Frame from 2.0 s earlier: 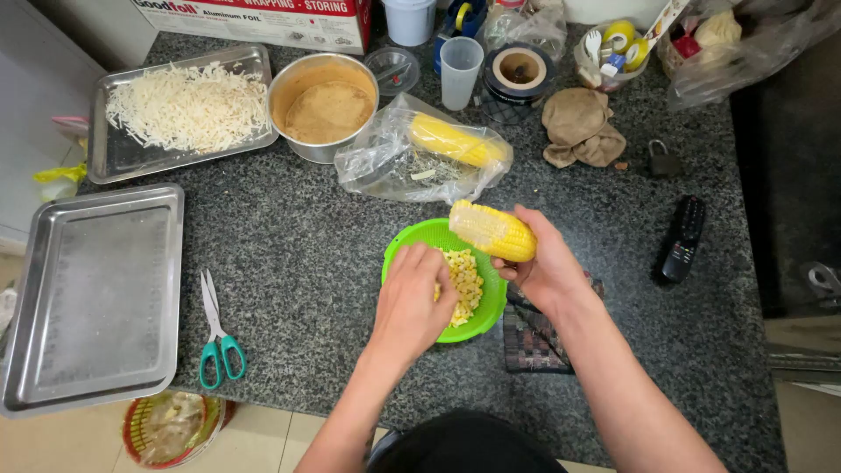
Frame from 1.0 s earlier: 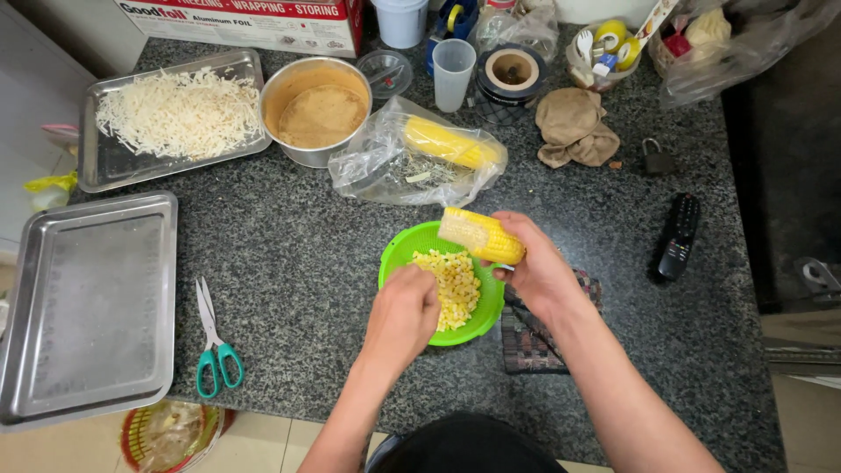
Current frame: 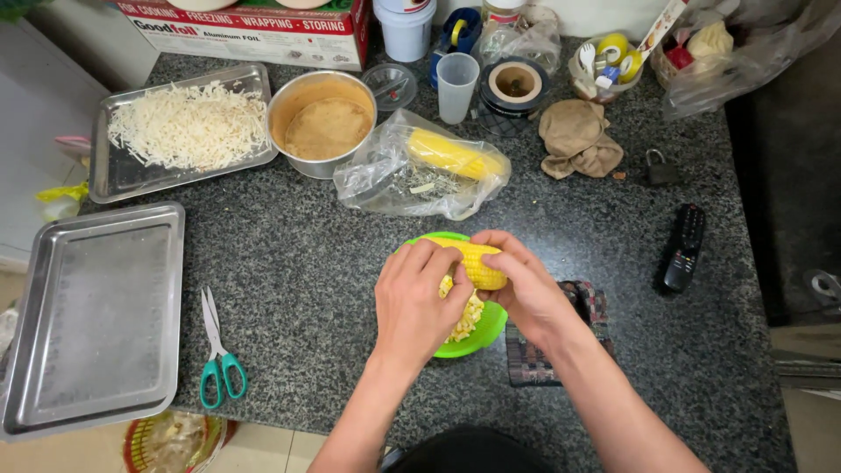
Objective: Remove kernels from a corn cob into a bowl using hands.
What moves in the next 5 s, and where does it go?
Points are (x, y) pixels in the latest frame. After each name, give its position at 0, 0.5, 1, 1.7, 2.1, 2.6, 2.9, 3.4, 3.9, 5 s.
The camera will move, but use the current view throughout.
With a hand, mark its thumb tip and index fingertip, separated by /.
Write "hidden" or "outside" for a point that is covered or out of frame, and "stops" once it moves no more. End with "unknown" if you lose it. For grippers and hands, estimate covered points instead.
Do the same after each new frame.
left hand: (458, 266)/(460, 263) (453, 275)/(456, 265) (466, 287)/(460, 264) (463, 287)/(457, 283) (459, 267)/(457, 267) (450, 272)/(453, 266) (453, 286)/(451, 269) (452, 278)/(450, 277) (464, 278)/(458, 271) (448, 281)/(445, 277)
right hand: (483, 257)/(473, 237) (480, 254)/(468, 237) (484, 248)/(470, 237) (489, 245)/(475, 228) (482, 251)/(466, 234) (477, 250)/(460, 238) (478, 247)/(461, 238) (481, 245)/(463, 238) (479, 251)/(462, 240) (490, 233)/(471, 228)

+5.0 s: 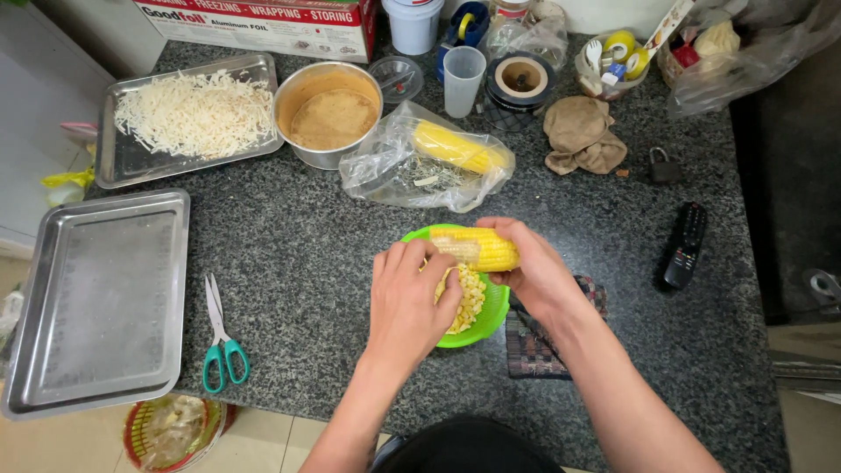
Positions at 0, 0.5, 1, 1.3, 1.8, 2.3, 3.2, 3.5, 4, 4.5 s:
left hand: (456, 272)/(452, 268) (468, 269)/(461, 260) (464, 264)/(464, 260) (464, 268)/(465, 263) (468, 259)/(465, 252) (458, 264)/(461, 255) (458, 269)/(461, 263) (455, 270)/(453, 272) (470, 275)/(464, 258) (463, 277)/(462, 264)
right hand: (498, 226)/(479, 220) (484, 234)/(465, 227) (489, 236)/(469, 233) (493, 231)/(471, 229) (488, 240)/(468, 224) (484, 247)/(464, 233) (486, 228)/(465, 228) (502, 216)/(478, 219) (492, 223)/(469, 231) (490, 227)/(467, 236)

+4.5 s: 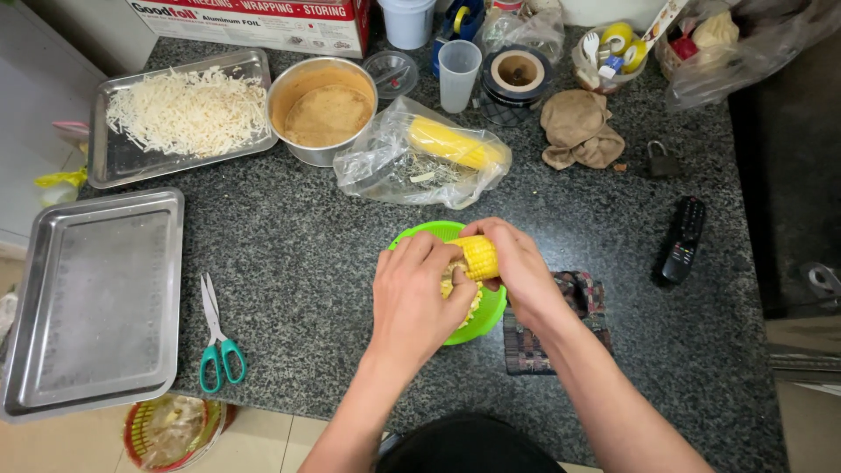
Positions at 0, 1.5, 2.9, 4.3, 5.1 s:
left hand: (459, 275)/(458, 262) (469, 279)/(461, 256) (471, 264)/(470, 257) (464, 257)/(466, 244) (460, 260)/(461, 257)
right hand: (486, 225)/(463, 234) (490, 210)/(465, 232) (513, 201)/(475, 228) (508, 203)/(471, 220) (504, 208)/(467, 226)

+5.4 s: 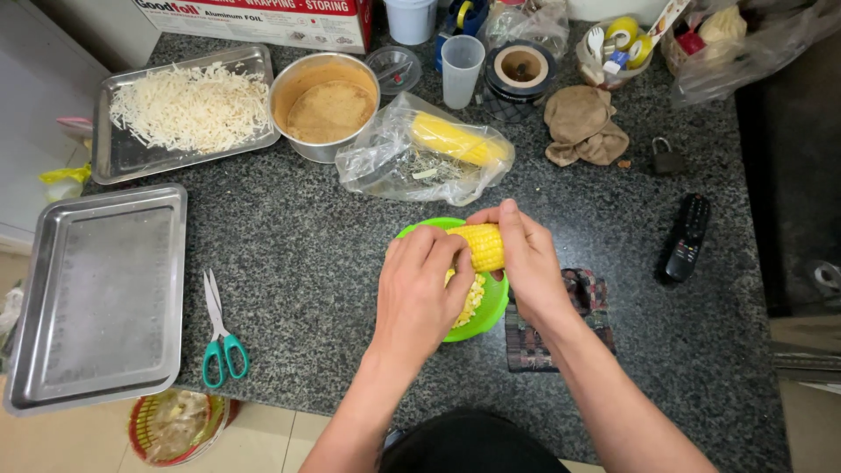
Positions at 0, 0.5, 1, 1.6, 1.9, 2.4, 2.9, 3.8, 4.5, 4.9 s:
partly shelled yellow corn cob: (469, 247) (470, 246) (473, 229) (466, 244) (466, 245) (468, 243) (467, 240) (463, 244) (466, 240) (469, 245)
right hand: (508, 202)/(471, 220) (475, 218)/(466, 217) (495, 206)/(484, 203) (478, 218)/(464, 215) (478, 219)/(462, 217) (482, 217)/(468, 217) (489, 215)/(473, 215) (487, 207)/(469, 221) (488, 210)/(471, 214) (483, 217)/(466, 218)

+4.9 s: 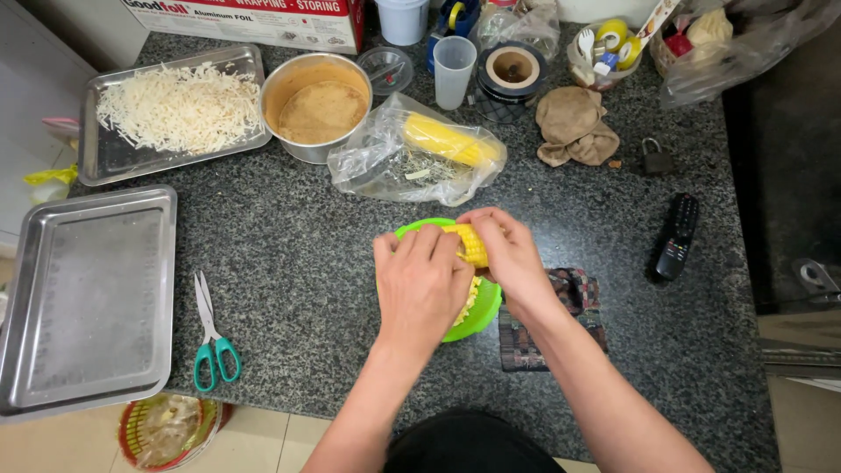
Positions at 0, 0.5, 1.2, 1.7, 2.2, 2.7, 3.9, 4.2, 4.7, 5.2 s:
left hand: (453, 254)/(458, 243) (444, 250)/(447, 234) (447, 252)/(449, 241) (456, 271)/(448, 258) (455, 269)/(450, 262) (458, 257)/(454, 248) stops

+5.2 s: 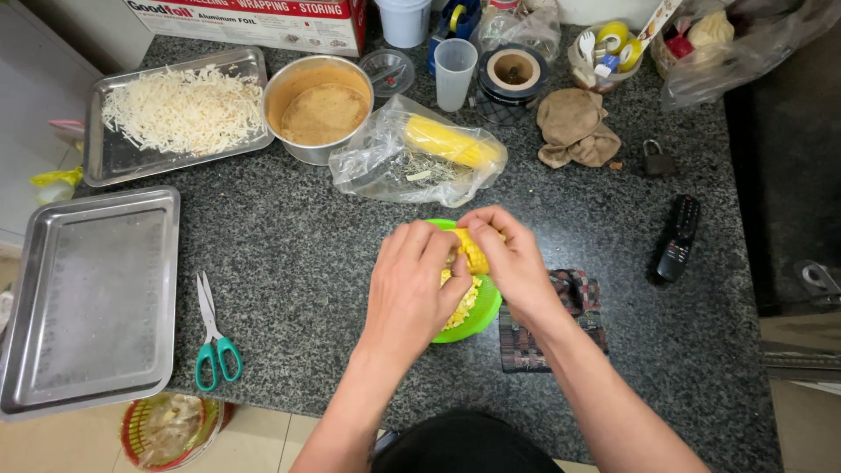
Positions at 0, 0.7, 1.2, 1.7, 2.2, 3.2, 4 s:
right hand: (475, 222)/(459, 222) (479, 217)/(461, 217) (472, 224)/(457, 222) (480, 219)/(461, 222) (491, 217)/(468, 214) (482, 221)/(460, 221) (481, 219)/(458, 221)

